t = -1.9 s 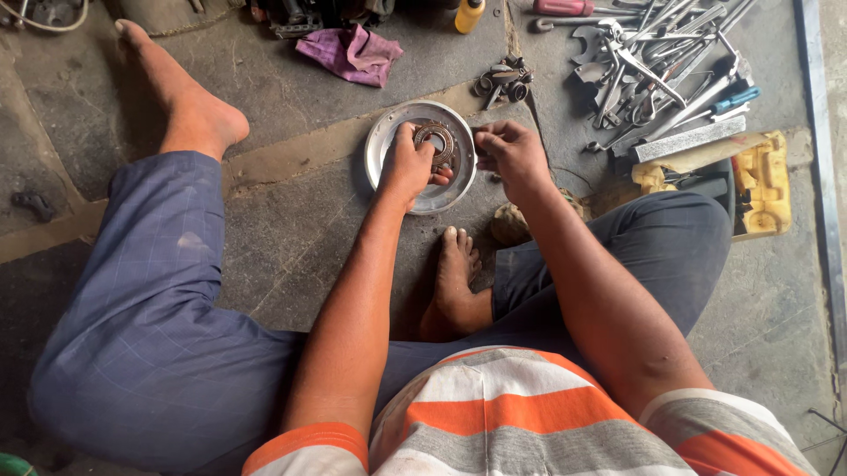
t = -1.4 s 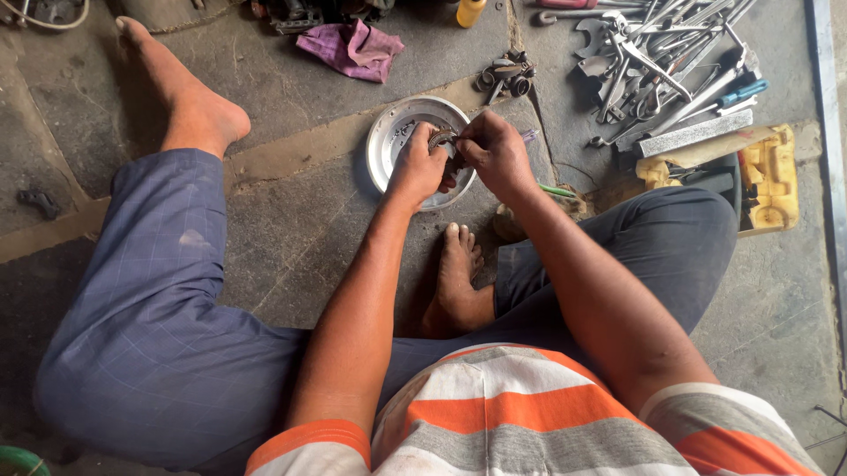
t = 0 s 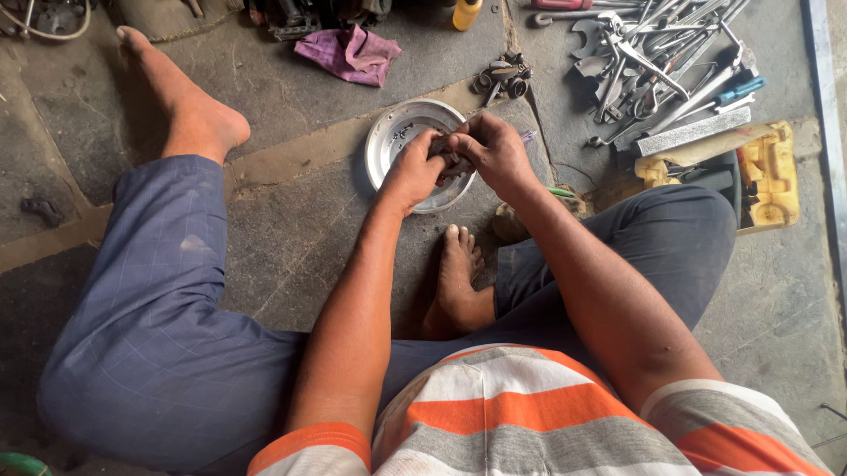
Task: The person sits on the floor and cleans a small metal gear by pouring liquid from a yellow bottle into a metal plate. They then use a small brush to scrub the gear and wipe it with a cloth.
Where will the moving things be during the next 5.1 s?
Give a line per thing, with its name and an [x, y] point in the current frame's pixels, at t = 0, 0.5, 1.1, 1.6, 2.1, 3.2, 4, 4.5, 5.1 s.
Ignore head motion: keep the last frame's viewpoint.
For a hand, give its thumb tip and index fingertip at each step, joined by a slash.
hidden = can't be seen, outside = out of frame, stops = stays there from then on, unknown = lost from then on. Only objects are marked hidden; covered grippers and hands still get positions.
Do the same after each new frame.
small dark metal gear: [446, 152] [447, 141] [447, 138] [435, 148] [455, 150] [462, 158] [451, 170] [453, 171] [465, 148]
small dark piece of sandpaper: [458, 132] [487, 123] [472, 126] [459, 128] [483, 131] hidden hidden hidden hidden
left hand: [446, 158]/[448, 142] [456, 152]/[445, 142] [434, 126]/[449, 135] [420, 128]/[443, 116] [444, 125]/[468, 119] [460, 137]/[480, 134] [454, 143]/[470, 150] [453, 143]/[472, 149] [469, 168]/[480, 124]
right hand: [451, 137]/[459, 137] [482, 119]/[478, 116] [457, 145]/[462, 136] [475, 134]/[457, 121] [485, 130]/[482, 126] [474, 153]/[471, 141] [465, 185]/[452, 175] [467, 186]/[453, 172] [482, 146]/[481, 136]

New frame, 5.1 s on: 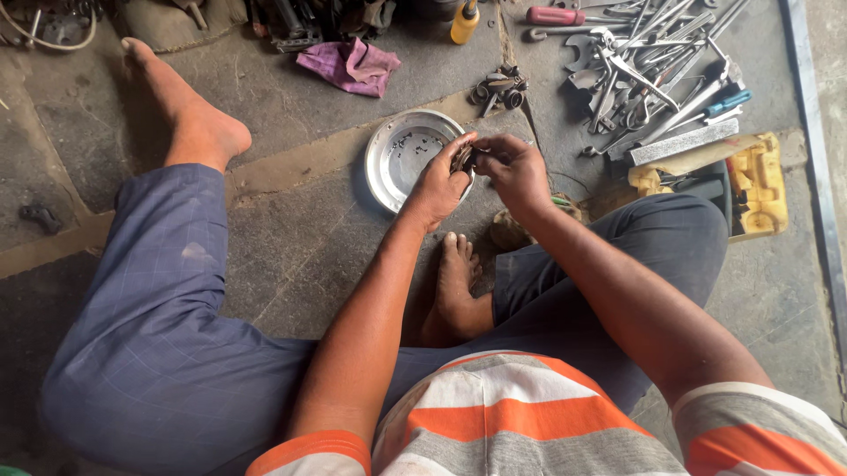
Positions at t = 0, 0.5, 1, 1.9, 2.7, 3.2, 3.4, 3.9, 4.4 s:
right hand: [479, 157]/[477, 146] [477, 178]/[462, 167] [484, 167]/[474, 158] [486, 148]/[484, 142] [489, 148]/[488, 144] [482, 163]/[471, 154] [493, 149]/[488, 141] [489, 160]/[481, 155] [486, 180]/[474, 172]

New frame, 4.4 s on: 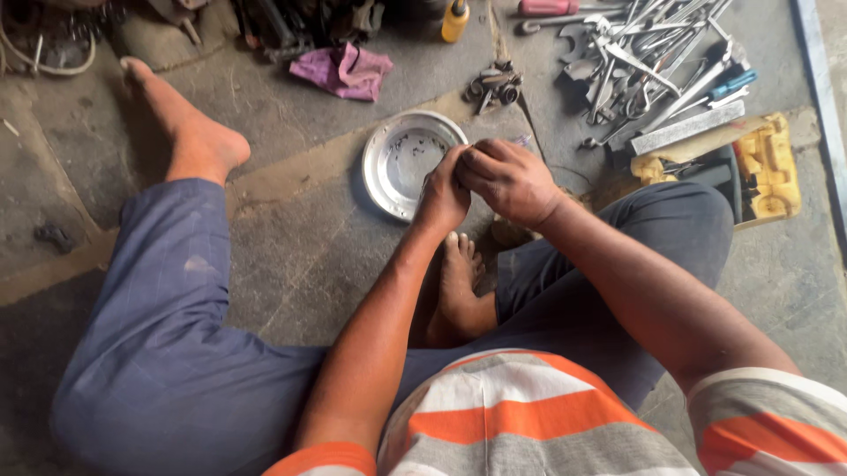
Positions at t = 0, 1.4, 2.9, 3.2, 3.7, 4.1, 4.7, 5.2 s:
small dark metal gear: [459, 169] [457, 151] [434, 140] [421, 163] [432, 166] [432, 168] [431, 151] [434, 155]
small dark piece of sandpaper: hidden [470, 142] [446, 135] hidden hidden hidden [447, 140] [449, 148]
left hand: [465, 166]/[468, 137] [462, 159]/[456, 134] [435, 152]/[432, 126] [433, 167]/[431, 141] [439, 166]/[437, 141] stops
right hand: [480, 176]/[468, 168] [470, 151]/[474, 137] [449, 137]/[446, 129] [445, 160]/[434, 149] [452, 163]/[443, 155] [446, 166]/[436, 156] [457, 150]/[455, 137] [457, 149]/[454, 139]

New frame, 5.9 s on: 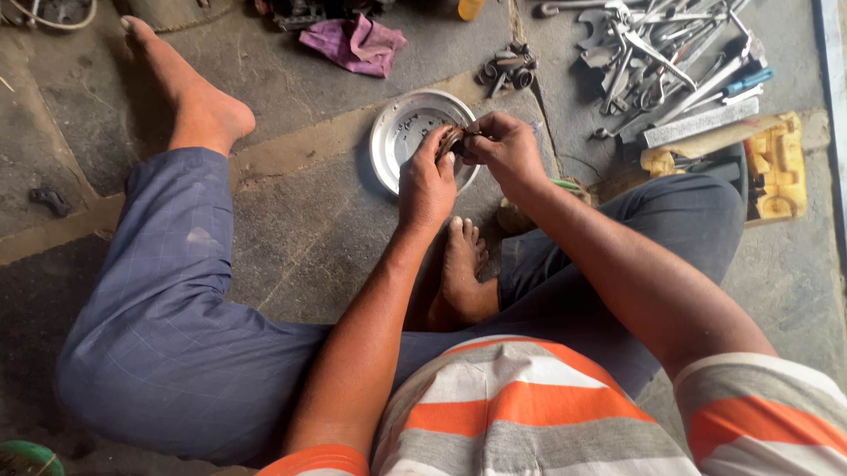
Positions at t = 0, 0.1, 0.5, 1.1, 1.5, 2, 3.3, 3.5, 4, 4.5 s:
small dark metal gear: [450, 141] [450, 141] [451, 147] [446, 150] [446, 141] [447, 149] [450, 159] [446, 154] stops
left hand: [451, 155]/[445, 126] [450, 155]/[446, 125] [451, 157]/[447, 129] [453, 156]/[448, 129] [451, 154]/[441, 127] [453, 153]/[452, 123] [456, 166]/[451, 142] [458, 161]/[449, 136] stops
right hand: [467, 137]/[467, 131] [470, 136]/[470, 129] [467, 144]/[465, 133] [459, 153]/[452, 138] [464, 138]/[462, 128] [464, 152]/[452, 139] [462, 165]/[451, 148] [463, 150]/[463, 135] [467, 141]/[459, 134] [463, 141]/[461, 133]

